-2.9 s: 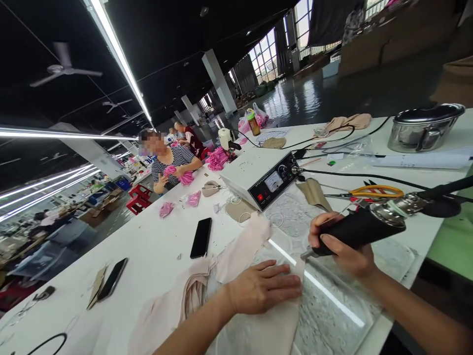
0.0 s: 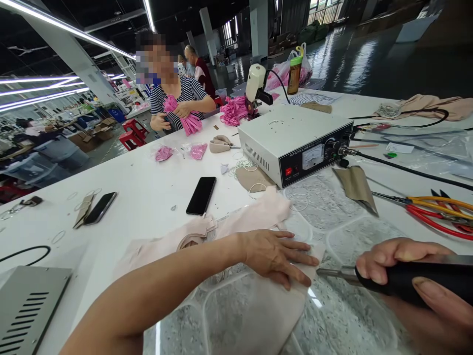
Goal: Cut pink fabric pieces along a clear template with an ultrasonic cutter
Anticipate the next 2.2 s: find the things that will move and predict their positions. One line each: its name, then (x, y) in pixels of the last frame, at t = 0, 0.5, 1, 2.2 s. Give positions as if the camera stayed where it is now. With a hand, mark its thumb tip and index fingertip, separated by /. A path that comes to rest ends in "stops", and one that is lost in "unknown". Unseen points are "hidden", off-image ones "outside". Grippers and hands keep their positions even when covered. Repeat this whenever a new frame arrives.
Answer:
black handheld ultrasonic cutter: (414, 282) (412, 285) (410, 288) (401, 300)

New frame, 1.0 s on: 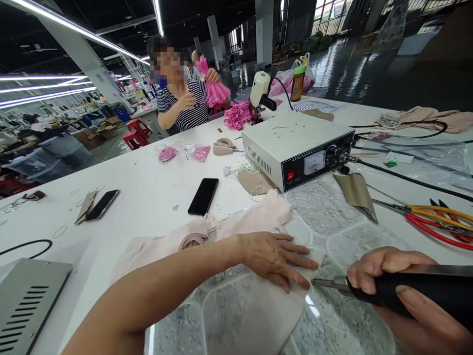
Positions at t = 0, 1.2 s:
black handheld ultrasonic cutter: (408, 291) (399, 304)
right hand: (399, 283)/(392, 275) (401, 294)/(397, 294)

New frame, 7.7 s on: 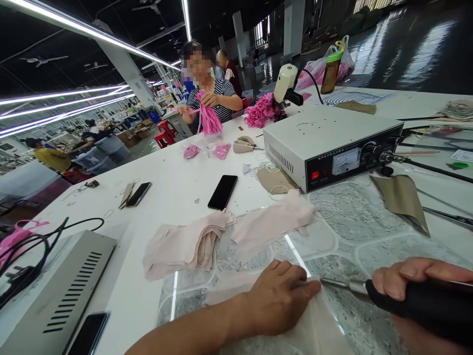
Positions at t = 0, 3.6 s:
black handheld ultrasonic cutter: (420, 302) outside
pale pink fabric piece: (285, 318) (293, 324)
left hand: (306, 295)/(318, 284) (314, 307)/(325, 297)
right hand: (463, 304)/(433, 276) outside/(455, 300)

